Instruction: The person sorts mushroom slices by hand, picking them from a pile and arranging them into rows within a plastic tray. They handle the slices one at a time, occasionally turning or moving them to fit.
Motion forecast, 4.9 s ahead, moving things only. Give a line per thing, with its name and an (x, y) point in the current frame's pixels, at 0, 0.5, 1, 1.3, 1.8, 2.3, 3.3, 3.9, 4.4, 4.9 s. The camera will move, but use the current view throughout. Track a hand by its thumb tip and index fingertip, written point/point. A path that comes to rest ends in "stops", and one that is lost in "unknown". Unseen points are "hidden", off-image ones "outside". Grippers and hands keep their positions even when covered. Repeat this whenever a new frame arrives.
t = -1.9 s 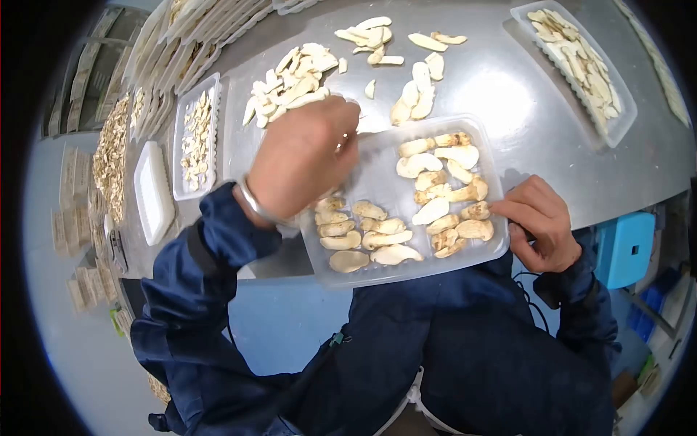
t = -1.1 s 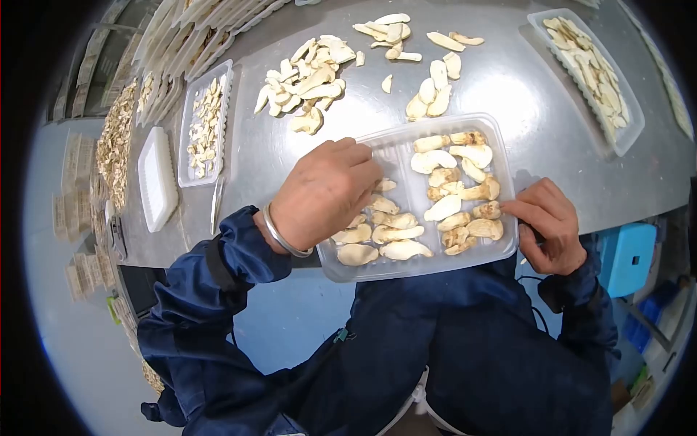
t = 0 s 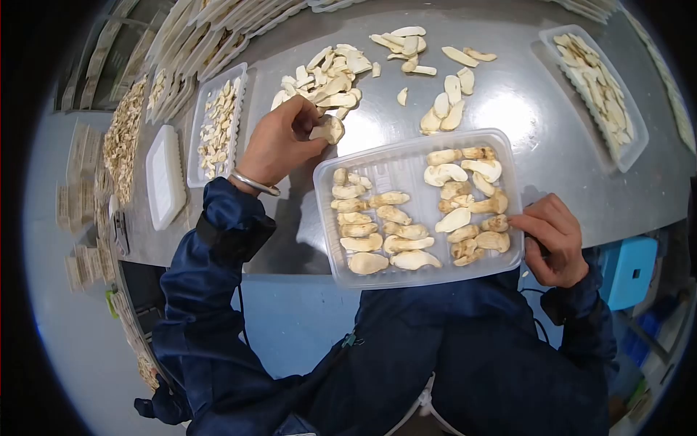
wide-capped mushroom slice: (329, 130) (331, 134) (388, 173) stops
slim pale mushroom slice: (277, 104) (277, 104) (277, 104) (277, 104) (277, 104) (295, 105) hidden hidden hidden hidden
long cream mushroom slice: hidden hidden hidden hidden (338, 101) (338, 101) (330, 109) (327, 121) stops
thin brown-edged mushroom slice: hidden hidden hidden hidden hidden hidden hidden (295, 121) (367, 163) (376, 165)
left hand: (322, 139)/(316, 125) (322, 147)/(315, 131) (372, 174)/(374, 167) (356, 153)/(359, 144) (260, 85)/(263, 78) (298, 106)/(286, 98) (323, 123)/(319, 110) (286, 138)/(285, 132) (354, 171)/(356, 161) (363, 171)/(365, 162)

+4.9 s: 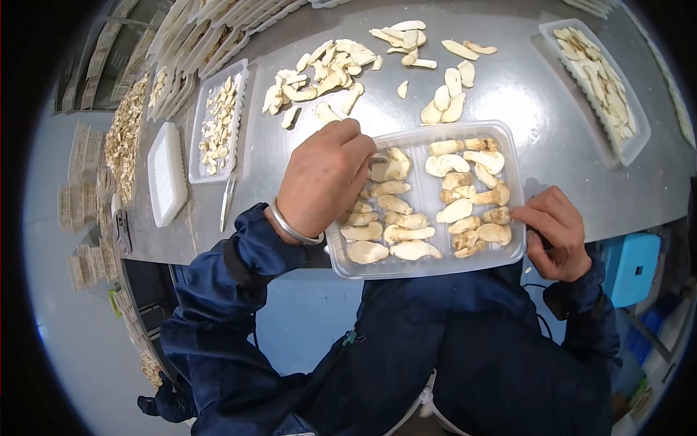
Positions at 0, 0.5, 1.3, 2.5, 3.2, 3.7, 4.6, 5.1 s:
thin brown-edged mushroom slice: (377, 158) (360, 160) (377, 157) (367, 150) stops
short browned mushroom slice: (290, 117) (290, 117) (290, 117) (294, 112) (424, 144) (425, 147) (418, 147) (418, 147)
small tapered mushroom slice: (431, 112) (431, 112) (431, 112) (431, 112) (431, 112) (431, 112) (415, 103) (434, 189)
left hand: (363, 163)/(365, 154) (356, 166)/(354, 157) (364, 159)/(359, 152) (293, 121)/(289, 114) (415, 148)/(415, 141) (409, 144)/(411, 136) (400, 120)/(395, 104) (408, 202)/(407, 189)

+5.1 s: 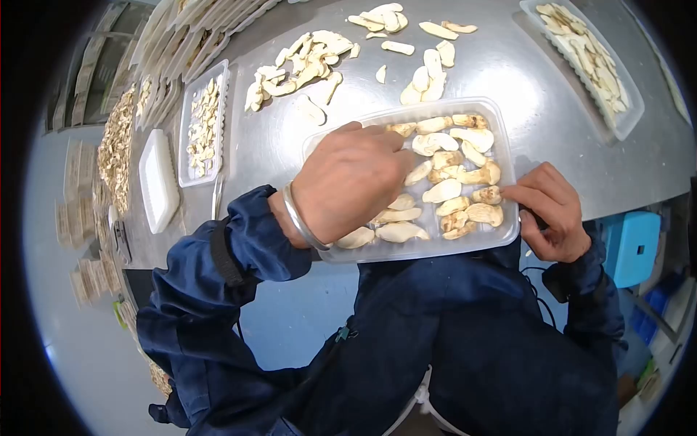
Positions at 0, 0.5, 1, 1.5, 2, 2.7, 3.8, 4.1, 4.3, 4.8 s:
white oval mushroom slice: (420, 78) (420, 78) (426, 79) (415, 160) (414, 158) stops
narrow mushroom stem slice: (397, 47) (397, 47) (397, 47) (397, 47) (397, 47) (397, 64) (414, 187) stops
flared cream mushroom slice: hidden hidden hidden hidden hidden hidden (312, 69) (313, 72) (343, 66) (471, 120)
left hand: (393, 188)/(389, 174) (371, 80)/(371, 73) (425, 85)/(409, 78) (401, 157)/(402, 149) (404, 138)/(404, 126) (398, 71)/(391, 67) (302, 82)/(291, 76) (299, 82)/(291, 78) (325, 88)/(323, 85) (458, 120)/(458, 118)

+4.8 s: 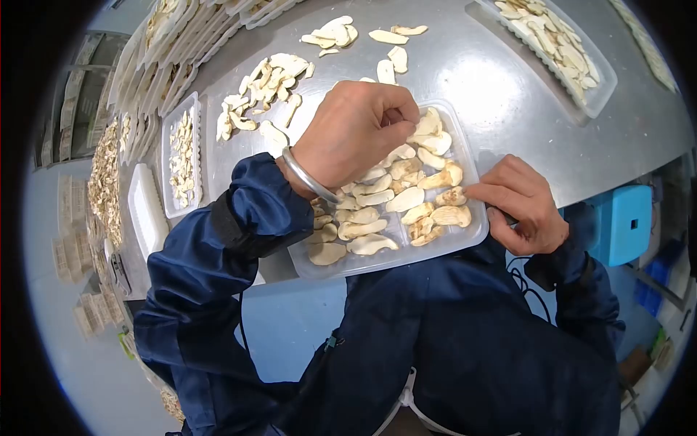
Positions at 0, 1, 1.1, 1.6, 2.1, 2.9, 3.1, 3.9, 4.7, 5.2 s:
curved pale mushroom slice: (399, 59) (399, 50) (398, 50) (399, 132) (395, 134) (388, 136) (388, 136) hidden hidden hidden
long white mushroom slice: (386, 72) (386, 72) (386, 72) hidden hidden (371, 127) (375, 131) (381, 134) stops
broad cream mushroom slice: (362, 94) (362, 94) (362, 94) (362, 94) (362, 94) (362, 94) (362, 94) (360, 96) (333, 144) (335, 151)
left hand: (409, 127)/(409, 124) (386, 60)/(407, 49) (386, 59)/(404, 48) (407, 115)/(412, 116) (410, 115)/(411, 108) (348, 124)/(363, 119) (358, 131)/(362, 127) (345, 89)/(334, 83) (320, 141)/(326, 133) (305, 127)/(310, 118)

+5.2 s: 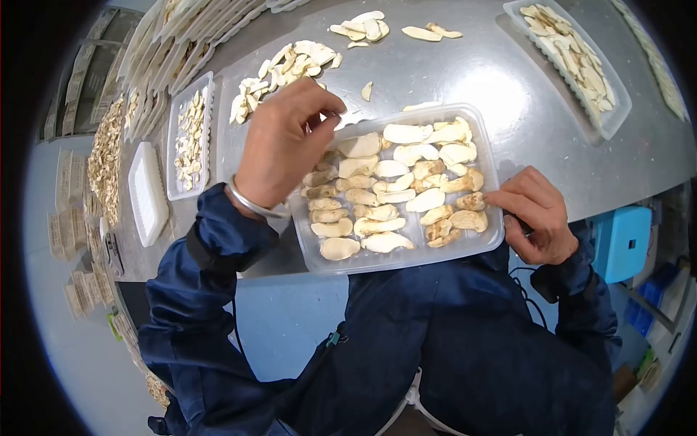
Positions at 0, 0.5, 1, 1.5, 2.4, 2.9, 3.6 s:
short white mushroom slice: (369, 17) (357, 12) (356, 9) (312, 150) (319, 158) stops
slender cream mushroom slice: (313, 98) (313, 98) (313, 98) (313, 98) (313, 98) (317, 92) (299, 178)
left hand: (332, 117)/(339, 109) (355, 17)/(353, 4) (336, 16)/(333, 11) (293, 158)/(296, 152) (299, 106)/(294, 99) (306, 99)/(300, 97) (294, 176)/(288, 174)

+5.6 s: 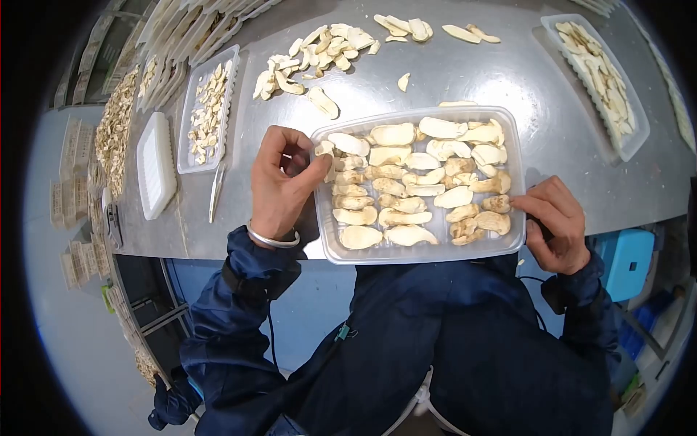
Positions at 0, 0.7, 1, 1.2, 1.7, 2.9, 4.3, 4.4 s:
long cream mushroom slice: (323, 102) (317, 104) (328, 119) (359, 159) stops
left hand: (325, 159)/(306, 151) (303, 104)/(309, 92) (303, 122)/(306, 113) (333, 161)/(337, 152) (290, 132)/(294, 120) (338, 176)/(344, 163) (347, 48)/(368, 33) (345, 46)/(363, 33)

